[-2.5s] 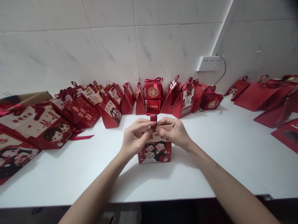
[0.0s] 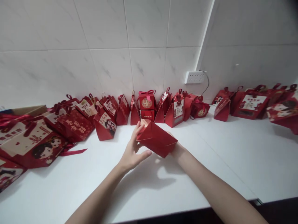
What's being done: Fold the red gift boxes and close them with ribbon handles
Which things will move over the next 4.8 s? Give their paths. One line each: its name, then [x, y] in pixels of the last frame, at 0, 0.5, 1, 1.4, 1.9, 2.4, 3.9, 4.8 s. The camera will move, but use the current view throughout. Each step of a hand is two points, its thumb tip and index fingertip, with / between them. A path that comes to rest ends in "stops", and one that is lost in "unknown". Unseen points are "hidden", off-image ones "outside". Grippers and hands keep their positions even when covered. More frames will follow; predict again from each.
red gift box with cream flap and wedding couple: [157, 139] [158, 137] [149, 145] [139, 133] [147, 123] stops
red-topped gift box with wedding couple: [105, 124] [105, 124] [105, 124] [105, 124] [103, 125] [112, 127] [161, 153] [160, 153]
left hand: [148, 149]/[144, 126] [150, 148]/[143, 129] [150, 177]/[150, 140] [150, 147]/[138, 127] [104, 128]/[90, 127] [98, 131]/[103, 123] [159, 129]/[158, 132] [157, 134]/[155, 135]

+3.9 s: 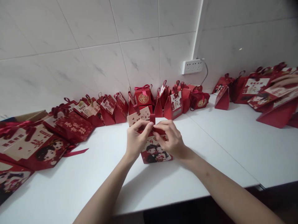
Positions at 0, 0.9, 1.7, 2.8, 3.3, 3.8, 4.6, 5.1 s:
red-topped gift box with wedding couple: [156, 147] [156, 147] [157, 147] [163, 127] [163, 127] [162, 128] [178, 104] [165, 121]
left hand: [153, 123]/[153, 126] [152, 129]/[151, 130] [152, 132]/[151, 131] [142, 130]/[145, 114] [176, 161]/[162, 124] [165, 144]/[138, 117] [140, 125]/[124, 115] unknown
right hand: [156, 132]/[153, 127] [156, 129]/[156, 130] [156, 129]/[154, 129] [169, 114]/[169, 117] unknown

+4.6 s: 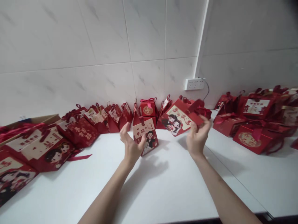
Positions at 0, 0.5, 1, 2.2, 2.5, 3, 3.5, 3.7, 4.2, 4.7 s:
red gift box with cream flap and wedding couple: [146, 135] [145, 132] [145, 129] stops
red-topped gift box with wedding couple: [179, 119] [167, 134] [167, 124] stops
red gift box with cream flap and two cartoon faces: [50, 150] [50, 150] [51, 151] [163, 155] [160, 158] stops
right hand: [190, 122]/[194, 118] [172, 132]/[174, 131] unknown

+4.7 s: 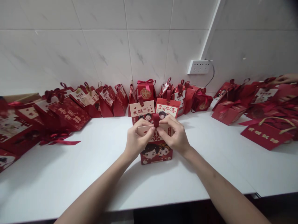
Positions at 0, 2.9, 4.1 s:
red gift box with cream flap and two cartoon faces: [156, 146] [154, 120] [147, 116]
left hand: [155, 127]/[153, 130] [147, 128]/[138, 120] [90, 115]/[71, 106]
right hand: [159, 127]/[158, 128] [163, 117]/[156, 118] [152, 138]/[155, 145]

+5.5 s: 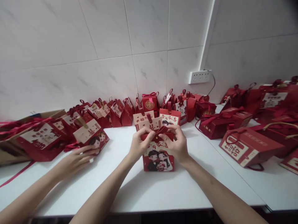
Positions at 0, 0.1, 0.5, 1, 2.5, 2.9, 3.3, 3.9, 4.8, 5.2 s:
red-topped gift box with wedding couple: [158, 154] [158, 154] [154, 153] [152, 162] [149, 159] stops
left hand: [154, 132]/[153, 138] [155, 134]/[154, 139] [151, 136]/[153, 139] [148, 146]/[153, 141] [147, 134]/[147, 136] [146, 134]/[147, 136] [146, 134]/[146, 138] [147, 135]/[149, 136] [149, 138]/[150, 139] [151, 139]/[152, 136]
right hand: [160, 135]/[164, 130] [160, 134]/[164, 135] [159, 135]/[162, 135] [158, 151]/[157, 147] [156, 143]/[149, 136] [156, 143]/[148, 137] [156, 142]/[152, 141] [155, 143]/[152, 141] [154, 141]/[158, 136] [155, 140]/[158, 135]

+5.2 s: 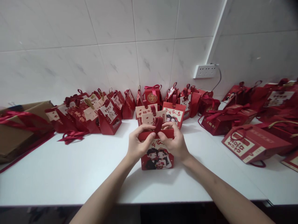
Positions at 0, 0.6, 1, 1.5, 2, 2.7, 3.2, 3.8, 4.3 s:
red-topped gift box with wedding couple: [157, 151] [158, 153] [160, 156] [146, 171] [191, 119] [175, 128] stops
red gift box with white panel and window: [109, 116] [109, 116] [109, 116] [109, 116] [106, 114] [98, 113] [155, 161] [162, 177] [168, 188]
left hand: [155, 132]/[156, 129] [156, 133]/[154, 130] [158, 136]/[155, 135] [145, 131]/[146, 131] [109, 119]/[97, 113] [97, 117]/[87, 117] [145, 164]/[144, 155] [152, 154]/[153, 143] [162, 150]/[161, 153]
right hand: [159, 133]/[162, 128] [160, 132]/[162, 130] [177, 120]/[164, 135] [150, 155]/[142, 156] [201, 121]/[202, 117] [184, 128]/[195, 120] [187, 139]/[181, 132] [176, 145]/[165, 138] [169, 140]/[165, 135]

